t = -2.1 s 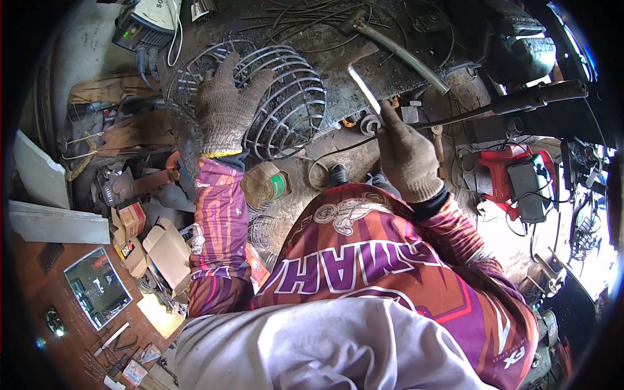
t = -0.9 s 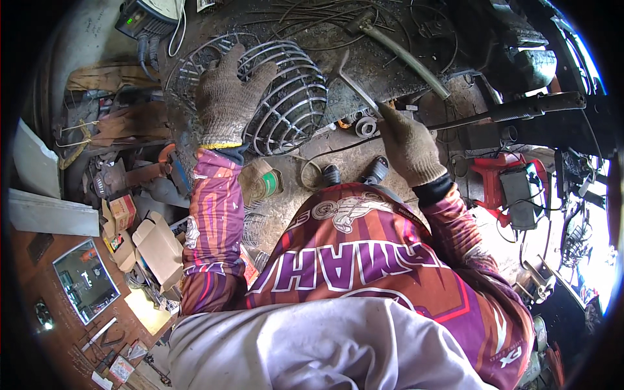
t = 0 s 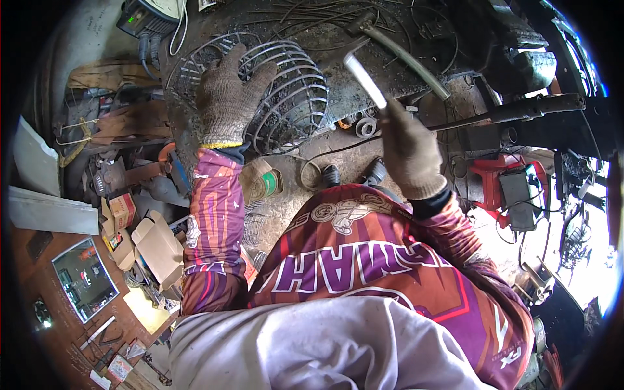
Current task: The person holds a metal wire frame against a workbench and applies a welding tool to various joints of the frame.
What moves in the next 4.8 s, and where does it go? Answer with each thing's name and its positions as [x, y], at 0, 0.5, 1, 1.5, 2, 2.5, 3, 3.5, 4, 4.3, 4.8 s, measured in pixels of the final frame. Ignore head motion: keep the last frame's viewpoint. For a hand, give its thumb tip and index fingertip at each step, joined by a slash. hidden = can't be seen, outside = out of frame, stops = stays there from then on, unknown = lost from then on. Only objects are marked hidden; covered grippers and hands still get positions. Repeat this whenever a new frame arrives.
dome-shaped metal wire cage frame: [281, 97] [282, 98] [280, 99] [280, 99] [276, 101] [250, 99] [233, 108] [237, 114] [235, 120] [232, 120] [243, 102]
metal chipping hammer: [365, 80] [363, 91] [372, 82] [360, 100] [386, 82] [398, 81] [388, 79] [372, 79] [315, 42] [334, 59] [334, 59]
left hand: [273, 70]/[239, 50] [274, 69]/[239, 50] [273, 71]/[239, 52] [273, 71]/[242, 52] [265, 68]/[237, 59] [149, 102]/[159, 105] [122, 138]/[125, 127] [128, 140]/[147, 114] [138, 143]/[155, 120] [141, 150]/[158, 124] [151, 126]/[174, 99]
right hand: [381, 128]/[380, 104] [383, 127]/[384, 104] [386, 128]/[391, 100] [379, 135]/[381, 113] [395, 119]/[395, 106] [402, 114]/[403, 102] [393, 111]/[392, 99] [383, 109]/[381, 96] [333, 63]/[333, 49] [351, 62]/[352, 37] [349, 98]/[344, 82]

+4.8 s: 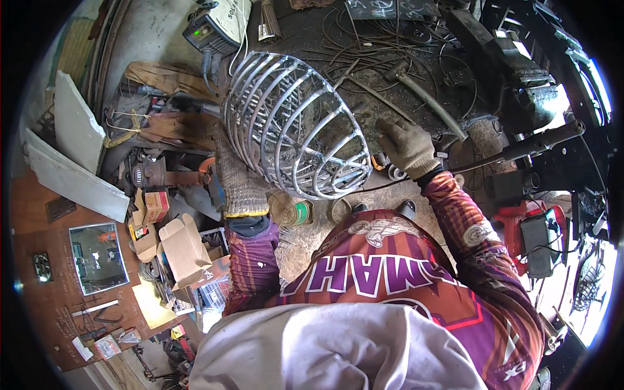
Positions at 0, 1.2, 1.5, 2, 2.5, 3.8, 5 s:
dome-shaped metal wire cage frame: [294, 128] [305, 129] [307, 129] [321, 133] [329, 130] [324, 126] [323, 123]
left hand: [214, 130]/[236, 113] [239, 142]/[265, 127] [242, 148]/[266, 130] [267, 146]/[298, 133] [266, 138]/[296, 126] [261, 131]/[294, 120] [259, 133]/[284, 119]
right hand: [384, 137]/[380, 122] [381, 139]/[379, 128] [382, 137]/[384, 125] [357, 192]/[352, 161] [342, 194]/[348, 151] [507, 135]/[519, 144] [511, 140]/[539, 152]

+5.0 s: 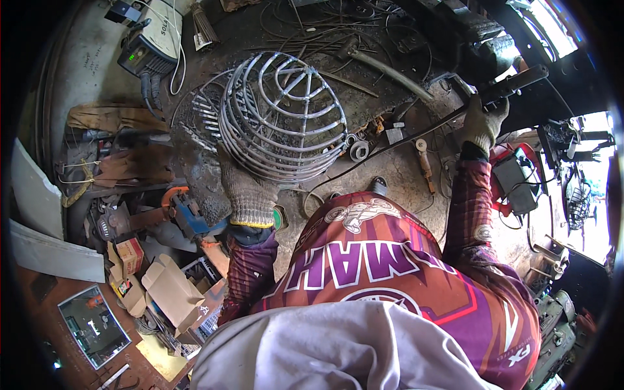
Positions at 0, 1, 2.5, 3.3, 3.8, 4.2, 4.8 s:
dome-shaped metal wire cage frame: [283, 117] [275, 153] [302, 127] [311, 126] [310, 127] [307, 122] [305, 117]
metal chipping hammer: [345, 82] [345, 82] [401, 111] [405, 135] [405, 135] [415, 126] [406, 122]
left hand: [218, 144]/[241, 123] [220, 189]/[242, 164] [279, 111]/[244, 113] [312, 128]/[255, 110] [311, 120]/[255, 105] [293, 100]/[254, 100] [310, 103]/[253, 93]
right hand: [473, 92]/[501, 98] [364, 69]/[373, 50] [396, 153]/[397, 139] [394, 173]/[392, 157] [392, 170]/[391, 155] [404, 160]/[400, 147] [394, 159]/[393, 143]

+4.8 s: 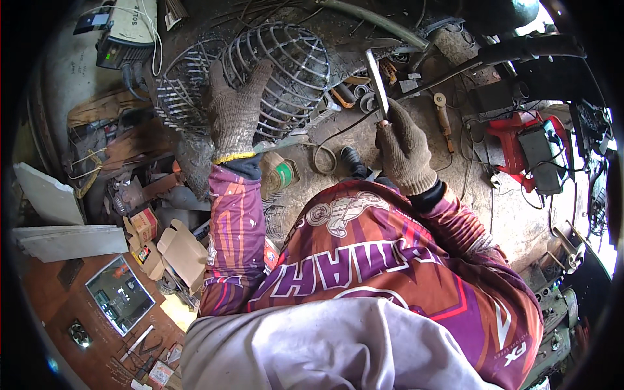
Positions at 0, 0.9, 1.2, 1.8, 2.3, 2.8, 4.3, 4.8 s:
metal chipping hammer: [377, 82] [378, 79] [373, 74] [360, 73] [378, 84] [383, 69] [359, 78] [366, 68]
left hand: [272, 67]/[217, 64] [272, 65]/[216, 61] [270, 64]/[215, 60] [267, 70]/[216, 66] [272, 48]/[219, 50] [280, 62]/[223, 48] [276, 62]/[218, 54] [277, 61]/[215, 51]
right hand: [379, 124]/[380, 104] [372, 120]/[373, 97] [371, 116]/[372, 95] [372, 113]/[368, 105] [380, 127]/[379, 107] [376, 115]/[373, 100] [363, 121]/[361, 113] [370, 109]/[364, 108]

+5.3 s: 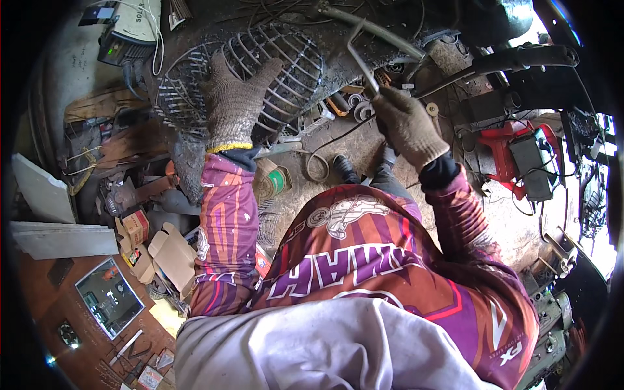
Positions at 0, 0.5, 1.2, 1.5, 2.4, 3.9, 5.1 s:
metal chipping hammer: [362, 66] [353, 66] [371, 69] [370, 84] [377, 89] [368, 91] [353, 106]
right hand: [376, 100]/[373, 105] [370, 98]/[367, 107] [368, 111]/[366, 102] [373, 123]/[368, 113] [368, 131]/[365, 124] [376, 129]/[377, 110] [367, 139]/[368, 122]

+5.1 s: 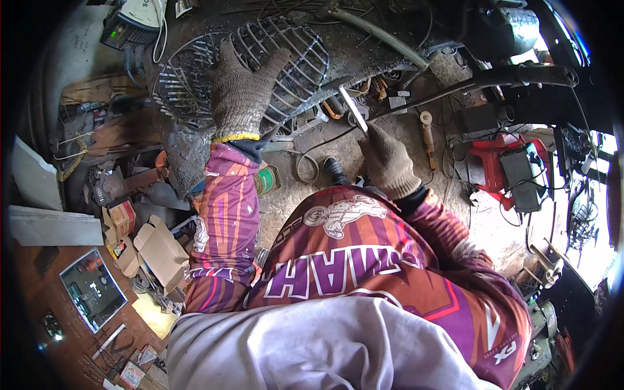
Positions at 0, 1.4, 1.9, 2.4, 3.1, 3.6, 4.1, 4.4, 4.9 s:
metal chipping hammer: [353, 108] [357, 106] [352, 109] [347, 111] [346, 111] [332, 122] [337, 124] [327, 123] [318, 129]
right hand: [365, 142]/[366, 125] [360, 142]/[364, 123] [362, 145]/[362, 128] [360, 143]/[360, 125] [357, 147]/[357, 131] [353, 152]/[348, 133] [350, 155]/[347, 132] [346, 153]/[342, 131] [339, 155]/[333, 130]

